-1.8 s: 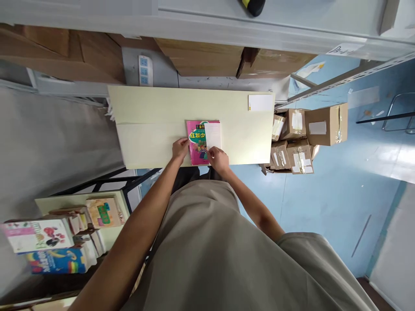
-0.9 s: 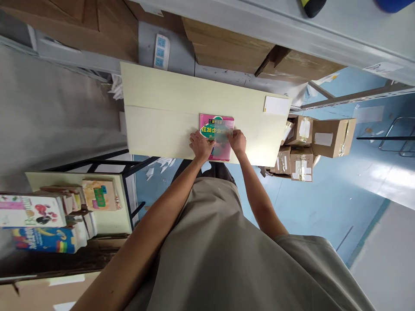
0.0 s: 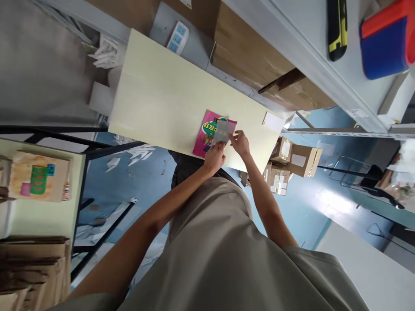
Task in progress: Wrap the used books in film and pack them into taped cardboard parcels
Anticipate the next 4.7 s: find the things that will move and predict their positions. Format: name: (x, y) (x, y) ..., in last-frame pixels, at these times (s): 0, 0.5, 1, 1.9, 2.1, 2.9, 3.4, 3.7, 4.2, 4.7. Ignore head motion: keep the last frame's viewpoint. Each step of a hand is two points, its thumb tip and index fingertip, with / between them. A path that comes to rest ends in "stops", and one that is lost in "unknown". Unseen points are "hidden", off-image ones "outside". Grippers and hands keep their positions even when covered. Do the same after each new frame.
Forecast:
pink book: (213, 136) (207, 130) (187, 128) (182, 125) (185, 125) (183, 129) stops
clear wrapping film: (222, 131) (213, 128) (187, 128) (177, 125) (183, 124) (183, 129) stops
yellow and black utility knife: (337, 26) (337, 26) (337, 26) (337, 26) (337, 26) (337, 26) (337, 26) (327, 5) (302, 45) (206, 142)
left hand: (221, 155)/(226, 143) (210, 150)/(214, 137) (182, 146)/(181, 144) (157, 133)/(155, 126) (166, 125)/(166, 116) (239, 95)/(257, 90) (339, 30)/outside (314, 61)/(338, 42) (211, 104)/(215, 93) (161, 130)/(165, 123)
right hand: (230, 133)/(232, 133) (225, 129)/(218, 130) (191, 112)/(194, 103) (176, 120)/(172, 112) (184, 137)/(183, 130) (238, 101)/(233, 94) (339, 12)/outside (329, 14)/(328, 3) (298, 62)/(300, 47) (205, 148)/(205, 142)

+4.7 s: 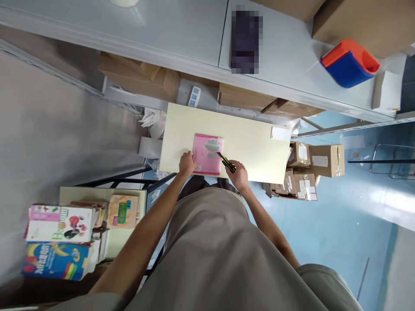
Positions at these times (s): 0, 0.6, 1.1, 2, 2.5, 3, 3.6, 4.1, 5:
pink book: (208, 155) (208, 155) (208, 155) (208, 155) (208, 155) (208, 155) (207, 159) (222, 168) (212, 155)
clear wrapping film: (208, 155) (208, 155) (208, 155) (208, 155) (208, 155) (208, 155) (207, 159) (222, 168) (212, 155)
yellow and black utility knife: (227, 162) (197, 148) (195, 143) (192, 148) (190, 160) (207, 162) (231, 164) (298, 78) (297, 60)
left hand: (193, 161)/(194, 155) (184, 152)/(192, 143) (184, 151)/(193, 141) (185, 149)/(193, 143) (187, 152)/(194, 141) (187, 151)/(194, 141) (209, 159)/(214, 143) (278, 115)/(301, 91) (205, 153)/(204, 146)
right hand: (227, 167)/(227, 162) (195, 153)/(200, 146) (194, 149)/(197, 141) (194, 153)/(194, 149) (192, 166)/(192, 163) (188, 182)/(187, 181) (229, 171)/(232, 161) (292, 88)/(301, 76) (245, 128)/(243, 123)

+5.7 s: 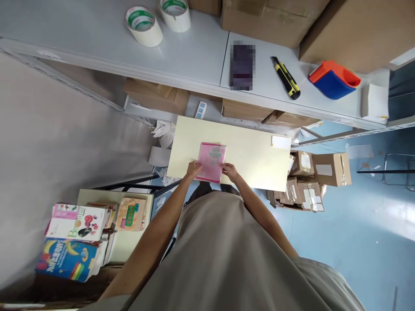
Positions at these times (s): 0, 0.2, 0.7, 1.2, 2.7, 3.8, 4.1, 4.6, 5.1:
pink book: (211, 162) (212, 163) (216, 159) (234, 151) (225, 152) (216, 155) (207, 153) (189, 151) (190, 139)
clear wrapping film: (211, 162) (212, 163) (216, 159) (232, 151) (226, 152) (216, 155) (207, 153) (189, 151) (190, 139)
right hand: (217, 163)/(221, 166) (214, 163)/(218, 165) (222, 160)/(225, 163) (248, 156)/(245, 156) (246, 144)/(232, 149) (230, 158)/(230, 152) (221, 157)/(219, 155) (198, 151)/(202, 152) (198, 144)/(201, 142)

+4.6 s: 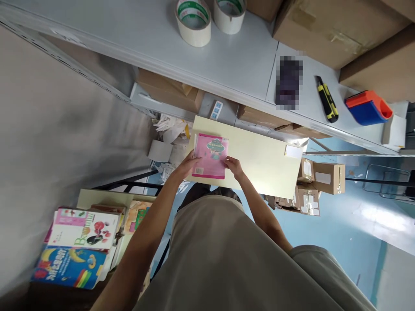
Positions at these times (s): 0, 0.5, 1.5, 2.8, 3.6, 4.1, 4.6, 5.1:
pink book: (210, 156) (209, 142) (212, 147) stops
clear wrapping film: (210, 156) (209, 142) (212, 147) stops
cardboard box with white labels: hidden hidden outside outside outside outside outside (176, 305)
right hand: (221, 158)/(222, 158) (219, 150)/(220, 147) (215, 208)/(214, 197) outside outside outside outside outside/(230, 309)

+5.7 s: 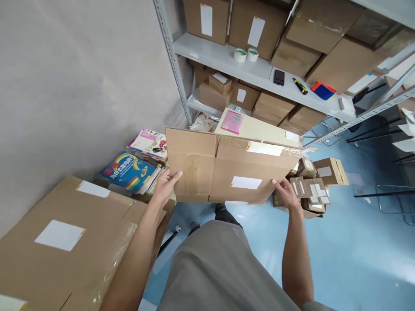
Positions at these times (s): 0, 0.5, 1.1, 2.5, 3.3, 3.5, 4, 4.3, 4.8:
cardboard box with white labels: (230, 168) (221, 170) (148, 195) outside (99, 244) (104, 240) (92, 245) (85, 221) (222, 169)
flattened cardboard box with white labels: (68, 246) (68, 246) (68, 246) outside outside stops
left hand: (183, 171)/(181, 167) (172, 180)/(169, 177) (95, 263)/(73, 257) outside (133, 274)/(133, 250) (149, 262)/(152, 244) (139, 265)/(135, 252) (99, 283)/(85, 270) (154, 173)/(135, 158)
right hand: (273, 180)/(273, 177) (261, 178)/(261, 174) (195, 186)/(199, 183) (116, 258)/(124, 250) (140, 238)/(150, 236) (151, 233)/(164, 230) (130, 248)/(140, 242) (158, 219)/(164, 214) (263, 185)/(260, 185)

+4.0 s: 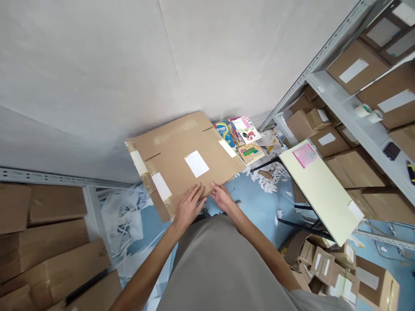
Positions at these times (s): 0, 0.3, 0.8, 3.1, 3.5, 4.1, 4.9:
cardboard box with white labels: (188, 162) (201, 146) (294, 183) hidden hidden (385, 181) (372, 181)
left hand: (203, 197)/(205, 187) (199, 187)/(200, 173) (256, 149)/(251, 132) unknown
right hand: (210, 182)/(210, 183) (238, 180)/(235, 179) (328, 225)/(318, 223) unknown

